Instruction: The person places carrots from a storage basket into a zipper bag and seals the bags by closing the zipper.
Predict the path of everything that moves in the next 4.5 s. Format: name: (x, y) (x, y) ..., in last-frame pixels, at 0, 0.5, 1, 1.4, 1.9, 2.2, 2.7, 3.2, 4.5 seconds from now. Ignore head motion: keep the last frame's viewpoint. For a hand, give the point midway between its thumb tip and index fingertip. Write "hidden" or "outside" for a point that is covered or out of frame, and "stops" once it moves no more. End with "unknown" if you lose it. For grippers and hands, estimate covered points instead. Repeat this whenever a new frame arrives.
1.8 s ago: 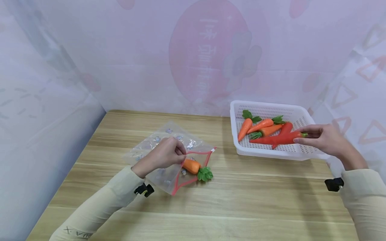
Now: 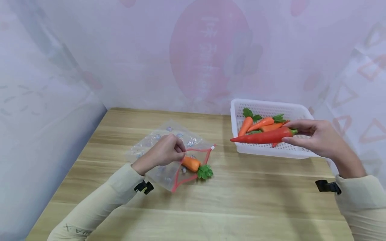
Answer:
long red chili pepper: (266, 137) (258, 144) (246, 148) (235, 153) (225, 156) (220, 156) (210, 157) (201, 157) (198, 161)
right hand: (279, 136) (271, 140) (258, 146) (244, 150) (233, 154) (227, 155) (215, 156) (206, 156) (207, 163)

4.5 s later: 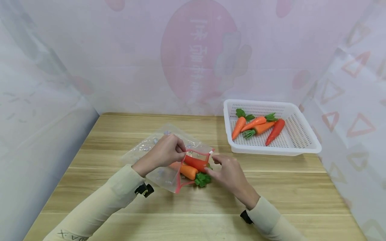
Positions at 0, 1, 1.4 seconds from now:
right hand: (202, 163) (233, 148) (251, 136)

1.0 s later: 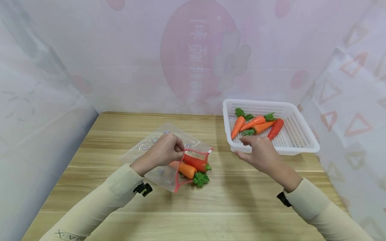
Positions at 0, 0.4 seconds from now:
right hand: (232, 147) (250, 135)

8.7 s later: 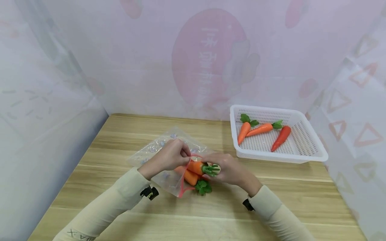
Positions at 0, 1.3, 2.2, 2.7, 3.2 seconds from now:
right hand: (197, 169) (195, 171) (226, 164) (245, 151) (255, 136)

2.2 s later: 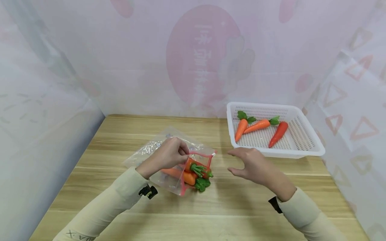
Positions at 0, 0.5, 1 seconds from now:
right hand: (223, 161) (242, 148) (252, 133)

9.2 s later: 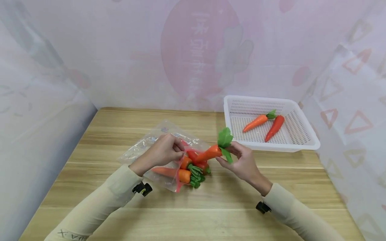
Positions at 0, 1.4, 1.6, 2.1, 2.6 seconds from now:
thick carrot with bushy leaves: (178, 175) (170, 170) (169, 169) (163, 167) (164, 167)
carrot with short green stalks: (185, 163) hidden hidden (157, 142) (157, 142)
carrot with broad leaves: (209, 154) (199, 161) (198, 161) (194, 162) (191, 168)
right hand: (213, 152) (203, 164) (201, 165) (196, 169) (199, 172)

